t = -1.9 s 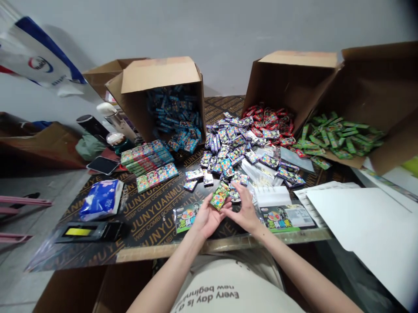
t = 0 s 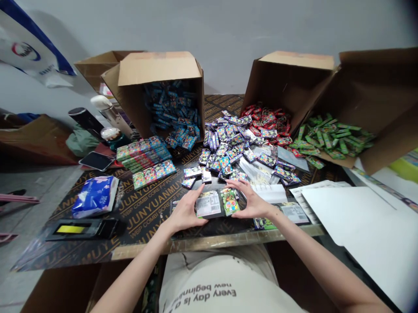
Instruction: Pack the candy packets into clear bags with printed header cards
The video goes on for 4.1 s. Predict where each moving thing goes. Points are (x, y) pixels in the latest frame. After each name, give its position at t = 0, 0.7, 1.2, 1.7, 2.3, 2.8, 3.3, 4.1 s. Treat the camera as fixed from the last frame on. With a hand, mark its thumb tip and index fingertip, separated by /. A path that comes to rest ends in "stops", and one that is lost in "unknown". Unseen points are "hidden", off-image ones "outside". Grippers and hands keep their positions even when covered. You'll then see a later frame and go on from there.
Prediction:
clear bag with printed card: (199, 206) (202, 207) (219, 208) (224, 210) (225, 210) (228, 208) stops
left hand: (205, 219)/(205, 184) (207, 221)/(206, 186) (216, 195)/(213, 186) (213, 187)/(216, 185) (220, 190)/(217, 188) (222, 191)/(221, 194) (220, 192)/(225, 192) (221, 193)/(226, 192)
right hand: (234, 216)/(228, 183) (232, 218)/(223, 182) (230, 179)/(225, 175) (230, 183)/(230, 175) (227, 186)/(227, 185) (231, 189)/(228, 190) (263, 186)/(260, 184) (263, 182)/(262, 183)

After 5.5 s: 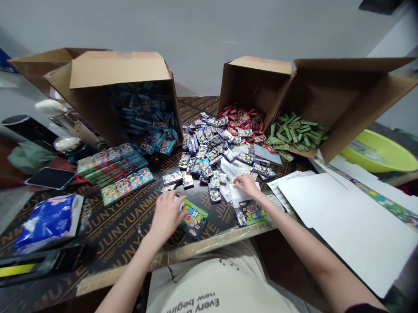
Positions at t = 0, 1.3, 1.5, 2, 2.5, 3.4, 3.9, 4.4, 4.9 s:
clear bag with printed card: (189, 216) (200, 218) (198, 219) (196, 223) (197, 222) (120, 185) stops
clear bag with printed card: (259, 211) (259, 211) (259, 211) (259, 211) (259, 211) (259, 211) (259, 211) (259, 211) (227, 155)
left hand: (187, 211)/(186, 199) (197, 196)/(201, 191) (198, 197)/(202, 194) (195, 198)/(196, 200) (201, 196)/(196, 202) (137, 188)/(139, 177) (147, 189)/(135, 180) (195, 203)/(195, 193) (182, 189)/(185, 178)
right hand: (236, 184)/(236, 183) (236, 184)/(234, 185) (229, 175)/(230, 178) (201, 193)/(193, 179) (204, 191)/(194, 175) (228, 170)/(230, 167) (224, 170)/(232, 161) (231, 168)/(235, 161) (238, 149)/(237, 151)

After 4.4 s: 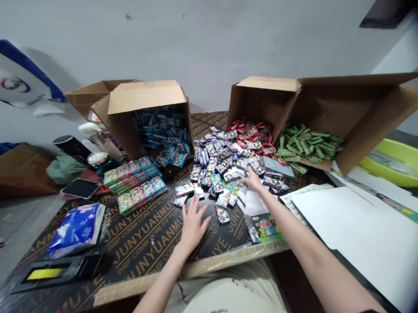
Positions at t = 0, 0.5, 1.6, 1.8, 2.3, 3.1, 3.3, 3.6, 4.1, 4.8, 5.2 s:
clear bag with printed card: (271, 226) (238, 168) (202, 230) (208, 240) (204, 226) (215, 226) (217, 228) (218, 229) (219, 228) (178, 218) (181, 227)
left hand: (207, 216)/(207, 206) (196, 200)/(198, 190) (210, 229)/(216, 215) (212, 225)/(216, 219) (200, 212)/(202, 220) (203, 205)/(211, 204) (210, 210)/(212, 203) (216, 215)/(216, 211) (217, 218)/(219, 217) (155, 232)/(153, 235) (169, 238)/(166, 227)
right hand: (241, 180)/(245, 173) (248, 163)/(247, 164) (211, 225)/(211, 210) (212, 220)/(206, 200) (210, 220)/(205, 211) (221, 200)/(218, 201) (224, 202)/(222, 200) (226, 207)/(223, 204) (227, 207)/(223, 210) (199, 204)/(198, 192) (174, 176)/(174, 161)

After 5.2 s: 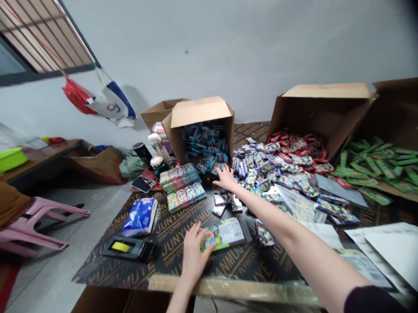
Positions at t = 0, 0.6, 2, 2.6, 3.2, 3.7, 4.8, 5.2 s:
clear bag with printed card: (222, 235) (223, 232) (219, 235) (228, 239) (232, 243) (232, 236) (228, 245) (228, 246)
blue candy packet: hidden hidden (248, 235) (264, 227) (260, 246) hidden hidden hidden
left hand: (211, 243)/(208, 231) (221, 250)/(213, 223) (245, 226)/(247, 235) (243, 257)/(243, 221) (242, 258)/(242, 220) (243, 251)/(238, 215) (242, 263)/(239, 227) (246, 225)/(236, 209)
right hand: (215, 183)/(216, 169) (210, 170)/(206, 159) (253, 250)/(248, 216) (263, 241)/(263, 215) (263, 264)/(256, 228) (263, 224)/(266, 203) (239, 215)/(227, 196) (241, 215)/(245, 193)

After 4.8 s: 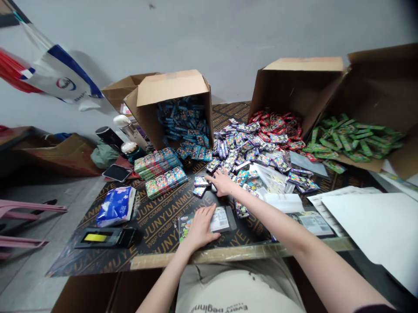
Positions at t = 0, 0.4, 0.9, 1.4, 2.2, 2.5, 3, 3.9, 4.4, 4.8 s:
clear bag with printed card: (206, 223) (202, 224) (202, 224) (207, 218) (211, 220) (211, 220) (209, 220) (207, 225) (212, 219) (213, 216)
purple candy packet: (216, 184) (217, 183) (231, 218) (233, 215) hidden hidden hidden hidden hidden hidden
red candy packet: hidden hidden hidden hidden hidden hidden (292, 139) (234, 209) (242, 206) (238, 209)
left hand: (219, 236)/(217, 205) (221, 203)/(213, 189) (225, 212)/(223, 195) (215, 231)/(213, 197) (221, 227)/(222, 205) (219, 228)/(221, 205) (220, 227)/(222, 205) (235, 209)/(227, 197) (216, 231)/(214, 199) (215, 227)/(212, 196)
right hand: (218, 194)/(206, 178) (217, 194)/(222, 174) (239, 228)/(229, 202) (237, 230)/(232, 201) (269, 157)/(274, 149) (274, 140)/(278, 138) (283, 143)/(289, 136) (241, 227)/(237, 192) (244, 220)/(242, 196) (241, 227)/(243, 194)

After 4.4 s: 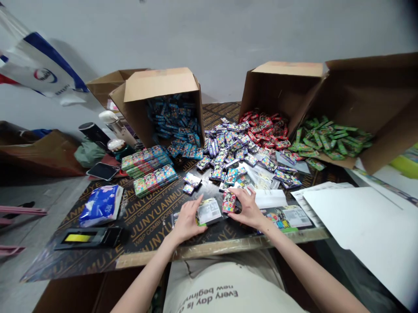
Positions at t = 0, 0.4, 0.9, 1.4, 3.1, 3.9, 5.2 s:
green candy packet: hidden hidden hidden hidden (289, 145) (225, 203) (225, 203)
left hand: (204, 226)/(203, 196) (203, 223)/(200, 193) (208, 220)/(197, 191) (200, 218)/(197, 192) (203, 228)/(205, 208) (212, 201)/(217, 200) (198, 231)/(196, 199)
right hand: (231, 215)/(229, 192) (227, 222)/(230, 190) (231, 197)/(239, 177) (234, 207)/(241, 181) (296, 139)/(295, 140) (228, 217)/(225, 191) (224, 217)/(222, 191)

